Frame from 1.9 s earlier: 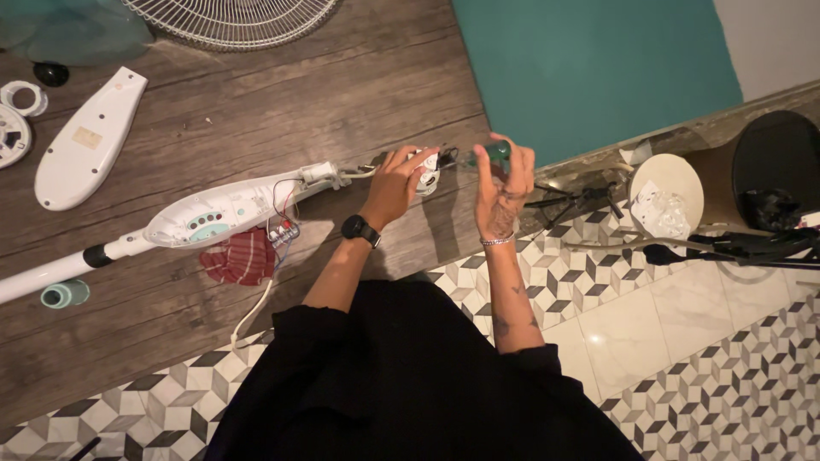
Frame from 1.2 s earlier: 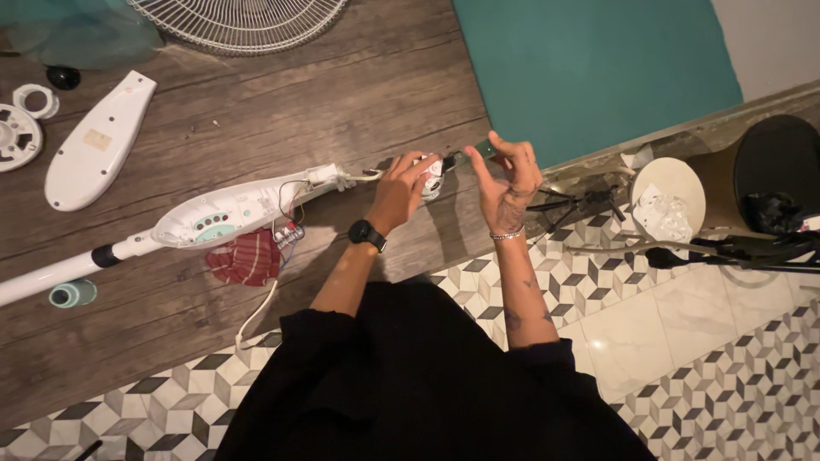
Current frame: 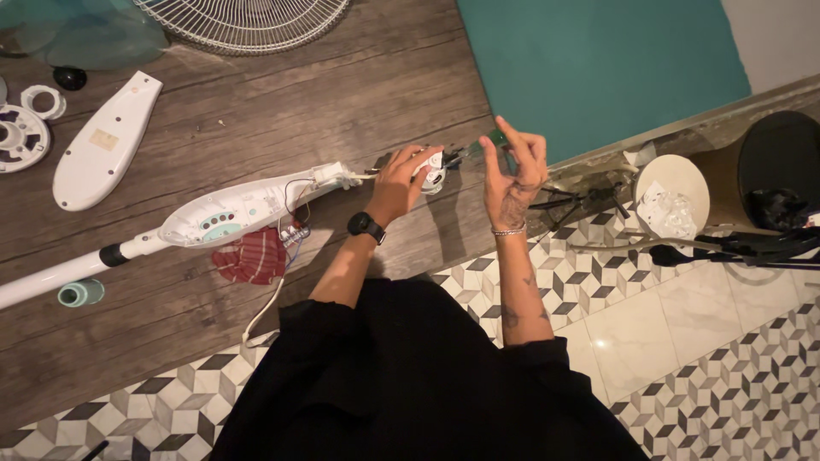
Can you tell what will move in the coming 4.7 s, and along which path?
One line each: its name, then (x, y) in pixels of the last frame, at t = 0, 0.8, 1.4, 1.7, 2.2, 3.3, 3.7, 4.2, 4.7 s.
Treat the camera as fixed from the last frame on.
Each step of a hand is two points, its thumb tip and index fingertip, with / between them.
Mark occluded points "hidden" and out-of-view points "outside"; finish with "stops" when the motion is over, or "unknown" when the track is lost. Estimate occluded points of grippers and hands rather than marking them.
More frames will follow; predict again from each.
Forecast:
right hand: (483, 140)/(501, 115) (481, 146)/(493, 120) (480, 144)/(493, 118) (469, 141)/(490, 116) (467, 146)/(484, 118) (463, 132)/(485, 108) (473, 132)/(490, 108) (490, 129)/(498, 103) (489, 137)/(500, 105)

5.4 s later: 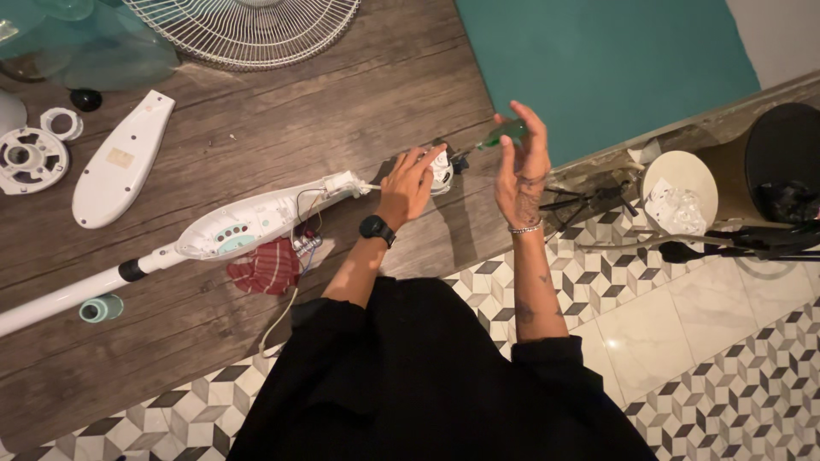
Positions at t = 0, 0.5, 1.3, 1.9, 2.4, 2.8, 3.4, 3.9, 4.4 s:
green-handled screwdriver: (493, 138) (500, 168) (472, 173) (470, 170) (452, 161) (456, 156) (458, 157) (453, 154) (441, 152)
white and metal fan motor: (436, 170) (434, 170) (430, 170) (429, 171) (426, 169) (423, 168) (426, 171) (423, 169) (418, 164)
left hand: (428, 172)/(444, 146) (425, 169)/(440, 144) (424, 170)/(437, 145) (422, 170)/(434, 144) (423, 171)/(436, 143) (416, 169)/(429, 141) (423, 173)/(438, 145) (421, 198)/(432, 141) (417, 189)/(423, 137)
right hand: (504, 135)/(517, 105) (517, 172)/(543, 151) (483, 174)/(503, 150) (482, 170)/(499, 147) (437, 165)/(447, 142) (449, 155)/(456, 135) (444, 157)/(460, 146) (444, 156)/(458, 141) (444, 155)/(447, 133)

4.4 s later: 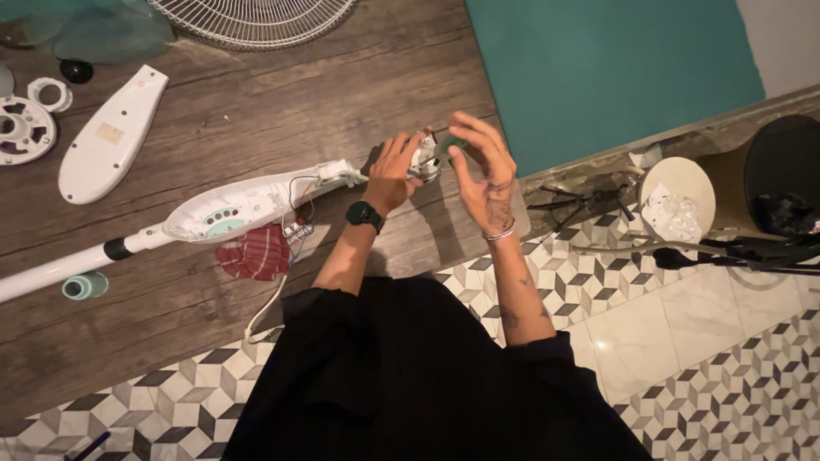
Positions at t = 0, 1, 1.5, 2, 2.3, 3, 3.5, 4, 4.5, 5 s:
green-handled screwdriver: (446, 146) (455, 147) (456, 146) (459, 150) (458, 151) (470, 158) (466, 154) (472, 153) (466, 151) (461, 153)
right hand: (448, 150)/(453, 128) (453, 151)/(465, 122) (443, 152)/(454, 120) (455, 145)/(470, 118) (449, 158)/(469, 129) (461, 160)/(478, 139) (453, 158)/(472, 132) (459, 157)/(482, 133) (457, 158)/(478, 127) (449, 162)/(471, 131)

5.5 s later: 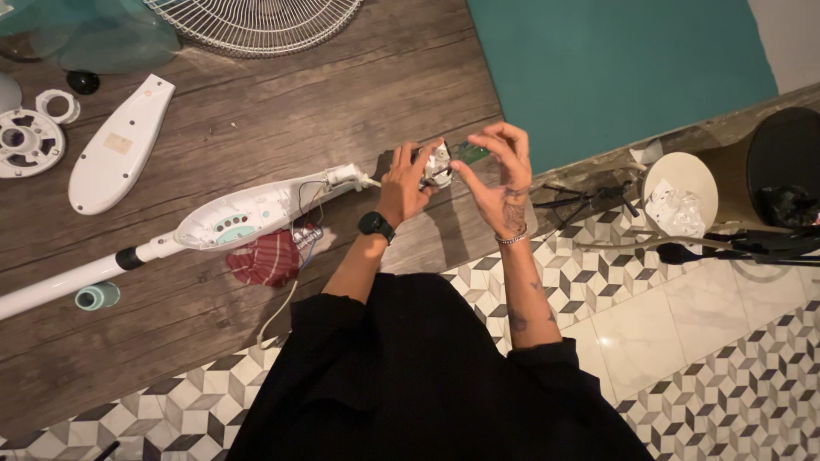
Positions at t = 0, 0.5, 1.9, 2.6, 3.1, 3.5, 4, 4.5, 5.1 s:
green-handled screwdriver: (466, 156) (473, 155) (480, 151) (488, 148) (487, 148) (486, 148) (486, 150) (478, 149) (480, 147)
white and metal fan motor: (433, 166) (435, 166) (434, 166) (437, 177) (445, 180) (446, 180) (445, 180) (440, 177) (438, 178)
left hand: (431, 191)/(440, 139) (433, 194)/(442, 141) (436, 194)/(417, 134) (437, 199)/(429, 141) (441, 202)/(440, 145) (443, 204)/(441, 146) (442, 204)/(439, 146) (438, 199)/(435, 142) (436, 199)/(435, 154)
right hand: (456, 167)/(472, 140) (462, 164)/(489, 131) (481, 157)/(497, 128) (500, 151)/(529, 124) (495, 151)/(515, 123) (496, 151)/(517, 122) (498, 151)/(519, 123) (487, 143)/(502, 128) (495, 143)/(514, 122)

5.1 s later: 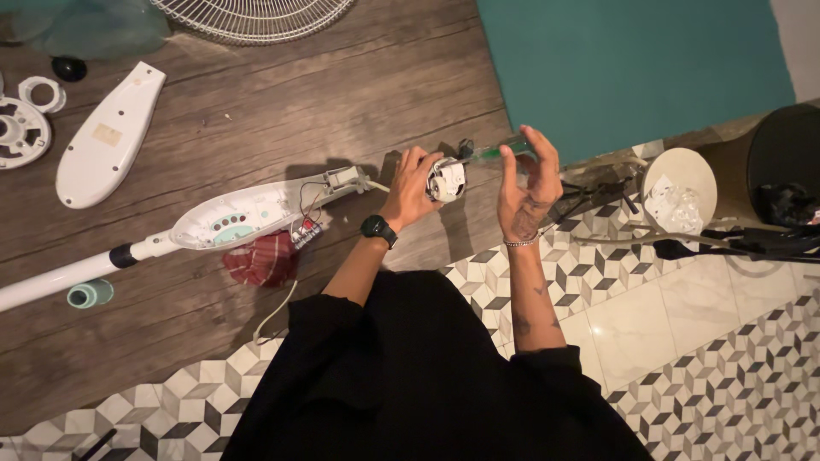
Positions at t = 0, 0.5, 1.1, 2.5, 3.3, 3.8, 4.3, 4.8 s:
right hand: (506, 148)/(527, 128) (502, 153)/(522, 134) (504, 154)/(523, 136) (484, 151)/(506, 136) (481, 148)/(499, 135) (487, 145)/(500, 123) (493, 148)/(504, 122) (492, 152)/(504, 123)

